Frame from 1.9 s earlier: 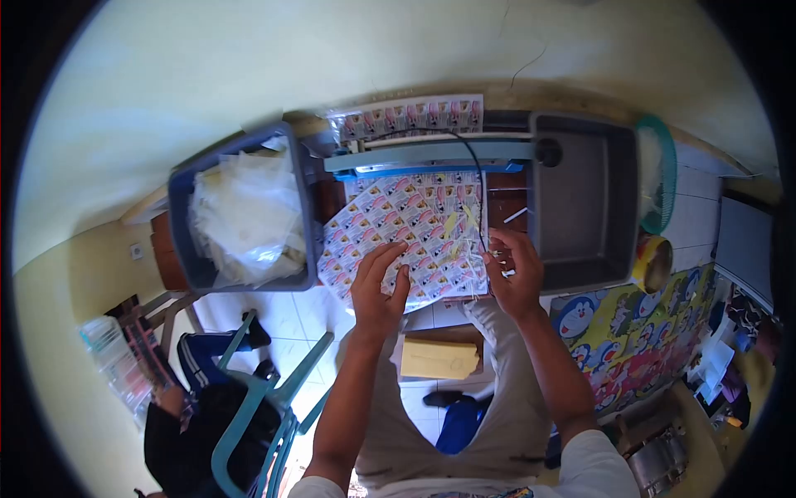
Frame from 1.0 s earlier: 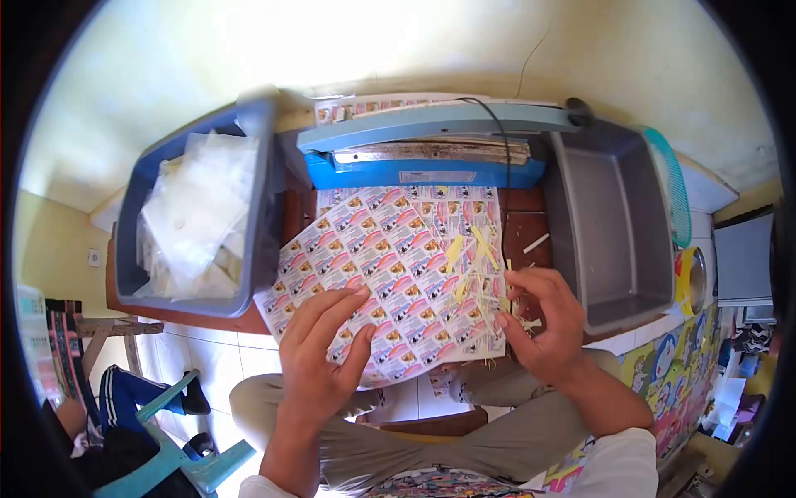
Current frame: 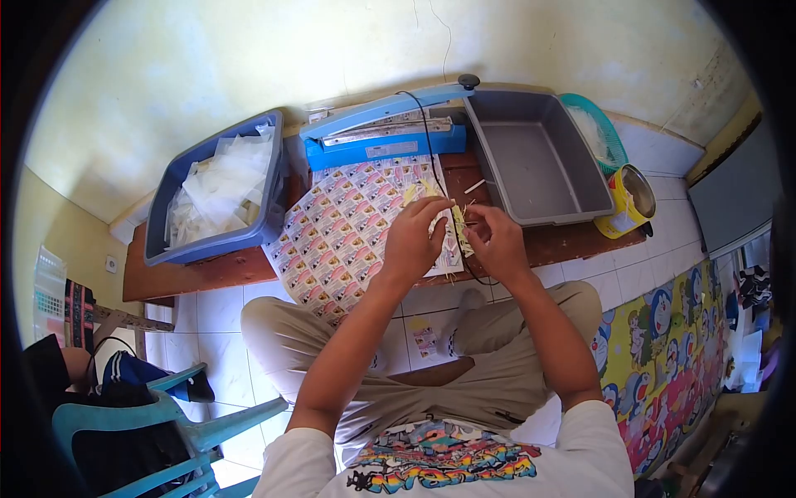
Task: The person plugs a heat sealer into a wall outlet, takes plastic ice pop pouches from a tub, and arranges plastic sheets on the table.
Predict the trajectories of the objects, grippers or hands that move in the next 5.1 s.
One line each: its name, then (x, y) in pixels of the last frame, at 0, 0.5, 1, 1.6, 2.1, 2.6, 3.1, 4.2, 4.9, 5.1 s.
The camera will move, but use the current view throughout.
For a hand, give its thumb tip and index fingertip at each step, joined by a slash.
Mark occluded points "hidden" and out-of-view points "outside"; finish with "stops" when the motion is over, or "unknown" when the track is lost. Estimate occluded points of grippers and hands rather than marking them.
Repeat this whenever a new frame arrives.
black power cord with plug: (446, 199) (451, 223) (447, 174) (422, 84) (407, 123) (421, 167) (438, 153) (479, 62) (474, 53) (474, 54)
left hand: (444, 221)/(450, 204) (432, 226)/(450, 211) (438, 171)/(433, 160) (312, 90)/(310, 94) (409, 169)/(393, 124) (427, 94)/(425, 91) (455, 91)/(452, 73) outside outside outside
right hand: (467, 231)/(470, 209) (458, 246)/(460, 233) (464, 211)/(462, 196) (464, 155)/(471, 158) (444, 118)/(436, 107) (449, 152)/(441, 133) (437, 28)/(439, 30) outside outside outside

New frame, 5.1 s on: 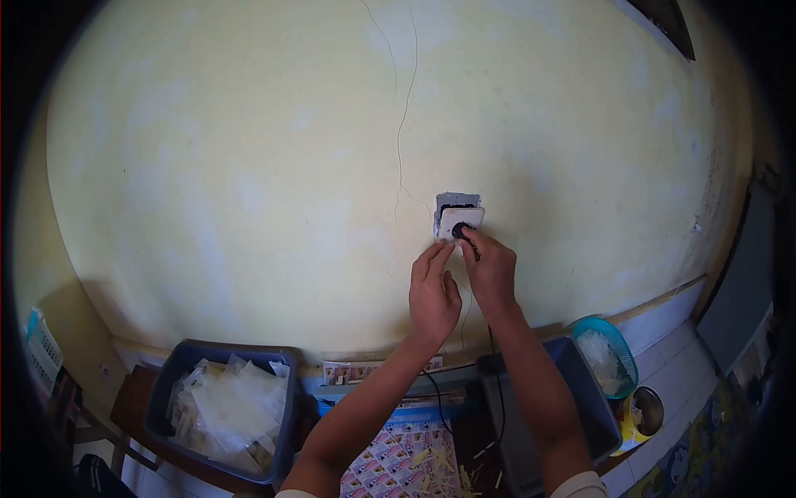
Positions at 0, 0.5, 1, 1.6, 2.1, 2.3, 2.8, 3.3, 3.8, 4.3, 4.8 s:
black power cord with plug: (498, 373) (466, 338) (468, 356) (463, 305) (470, 305) (478, 312) (499, 316) (491, 313) (475, 344) stops
left hand: (443, 276)/(449, 244) (446, 355)/(453, 332) (456, 398)/(452, 370) (459, 322)/(461, 317) (463, 317)/(466, 303) (481, 322)/(479, 303) (510, 317)/(501, 299) (491, 311)/(489, 305) (458, 348)/(464, 334) (354, 444)/(358, 434) (308, 458)/(308, 449)
right hand: (464, 242)/(465, 231) (457, 353)/(464, 346) (460, 365)/(455, 363) (486, 276)/(480, 273) (481, 305)/(482, 308) (480, 315)/(484, 320) (490, 320)/(492, 321) (500, 322)/(499, 311) (486, 351)/(485, 335) (396, 444)/(394, 425) (369, 473)/(365, 455)

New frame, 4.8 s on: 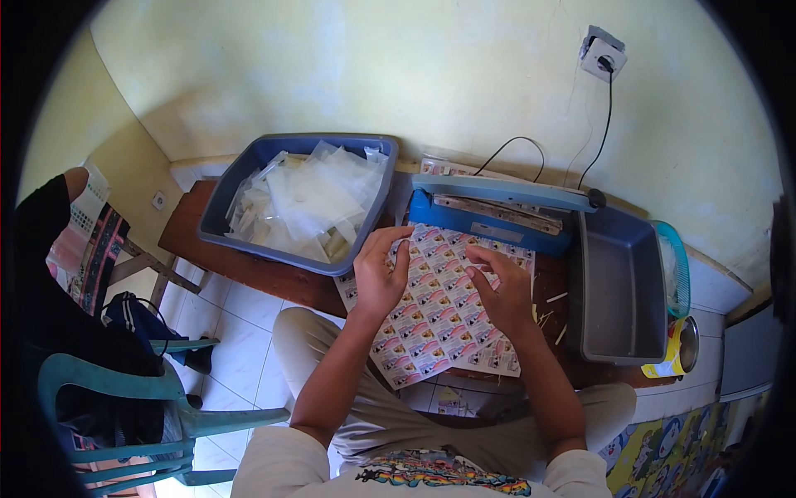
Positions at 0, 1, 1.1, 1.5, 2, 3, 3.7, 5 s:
stack of clear plastic sheets: (318, 192) (318, 192) (318, 188) (319, 188) (328, 192) (331, 191) (332, 186) (478, 275)
left hand: (404, 242)/(408, 229) (310, 218)/(301, 201) (312, 224)/(304, 205) (307, 214)/(298, 195) (323, 203)/(297, 178) (319, 204)/(299, 181) (329, 187)/(319, 176) (465, 283)/(457, 251)
right hand: (469, 271)/(470, 249) (334, 206)/(333, 189) (334, 212)/(334, 195) (337, 187)/(351, 157) (332, 200)/(354, 179) (335, 195)/(348, 184) (323, 185)/(339, 161) (484, 284)/(494, 263)

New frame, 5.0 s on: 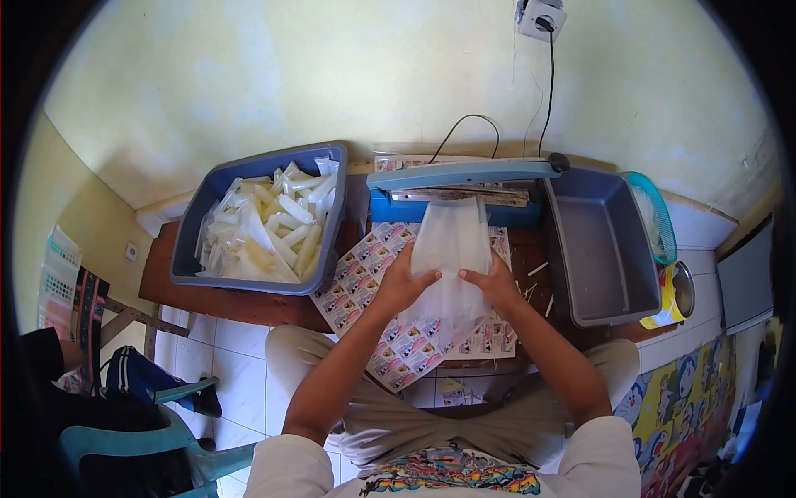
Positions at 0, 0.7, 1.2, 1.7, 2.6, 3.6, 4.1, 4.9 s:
stack of clear plastic sheets: (451, 264) (467, 277) (455, 279) (454, 276) (471, 275) (454, 291) stops
left hand: (439, 275)/(425, 244) (450, 291)/(447, 254) (434, 277)/(439, 266) (426, 253)/(430, 242) (455, 295)/(462, 258) (430, 253)/(421, 240) (465, 316)/(466, 257) (447, 299)/(450, 298)
right hand: (459, 272)/(466, 247) (479, 283)/(496, 246) (487, 286)/(491, 263) (490, 267)/(489, 239) (504, 242)/(513, 240) (500, 259)/(493, 259) (501, 273)/(490, 273) (491, 280)/(497, 275)

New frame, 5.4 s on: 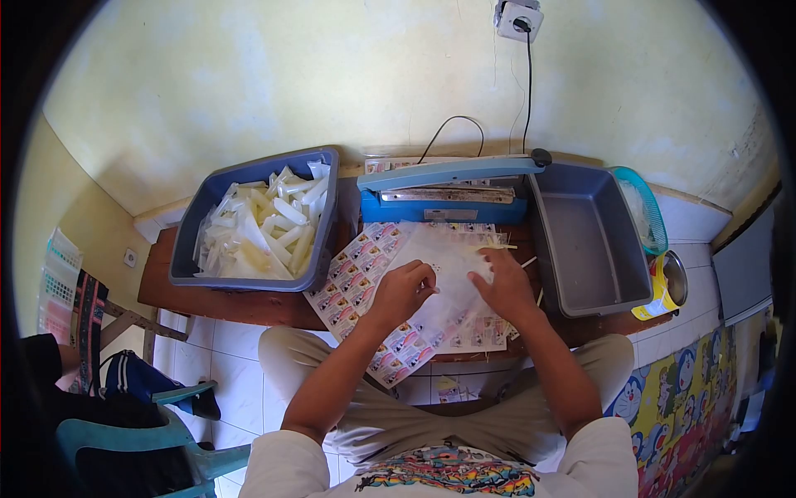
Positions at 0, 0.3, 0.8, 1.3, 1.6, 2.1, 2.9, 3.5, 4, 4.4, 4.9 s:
small white ice pop pouch: hidden hidden hidden hidden hidden hidden (302, 198) (305, 177) (419, 228) (464, 271) (462, 277)
left hand: (437, 291)/(428, 283) (446, 293)/(431, 281) (444, 280)/(434, 271) (406, 278)/(414, 262) (433, 296)/(433, 270) (365, 220)/(361, 214) (288, 207)/(294, 197) (310, 198)/(303, 180) (408, 242)/(412, 220) (439, 287)/(441, 263) (426, 305)/(433, 293)
right hand: (474, 273)/(485, 254) (460, 288)/(464, 278) (466, 289)/(472, 280) (490, 281)/(485, 275) (476, 291)/(480, 279) (405, 241)/(410, 227) (316, 196)/(308, 194) (306, 185)/(310, 174) (422, 232)/(421, 218) (457, 275)/(461, 257) (464, 283)/(462, 268)

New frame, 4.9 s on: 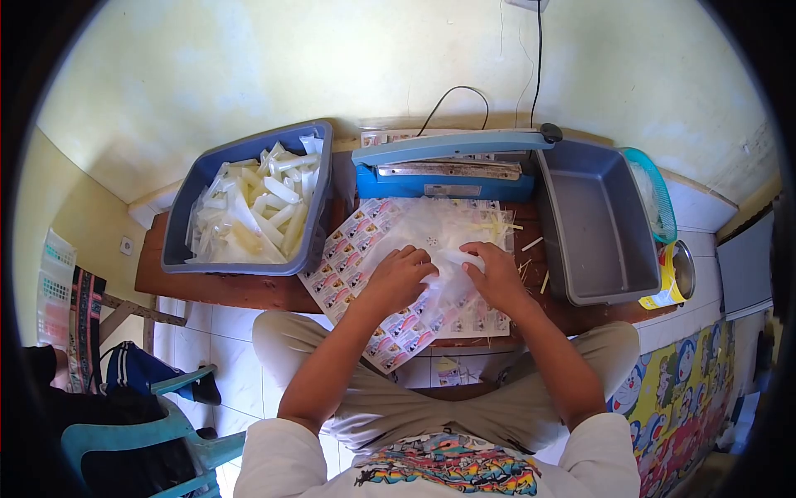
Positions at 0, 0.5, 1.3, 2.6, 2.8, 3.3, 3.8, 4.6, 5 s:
small white ice pop pouch: (464, 259) (468, 255) (458, 270) (446, 265) (446, 265) hidden hidden hidden hidden
small white ice pop pouch: (281, 190) (281, 190) (281, 190) (281, 190) (281, 190) (281, 190) (273, 186) (271, 186) (346, 189)
left hand: (426, 288)/(433, 275) (428, 272)/(426, 267) (434, 276)/(438, 260) (436, 257)/(438, 250) (431, 241)/(434, 233) (307, 188)/(311, 180) (249, 193)/(253, 178) (256, 199)/(257, 178) (316, 187)/(315, 172)
right hand: (466, 265)/(464, 248) (473, 259)/(472, 244) (457, 277)/(464, 262) (449, 266)/(458, 248) (444, 258)/(452, 242) (338, 190)/(341, 169) (279, 199)/(281, 177) (274, 192)/(267, 178) (342, 201)/(334, 175)

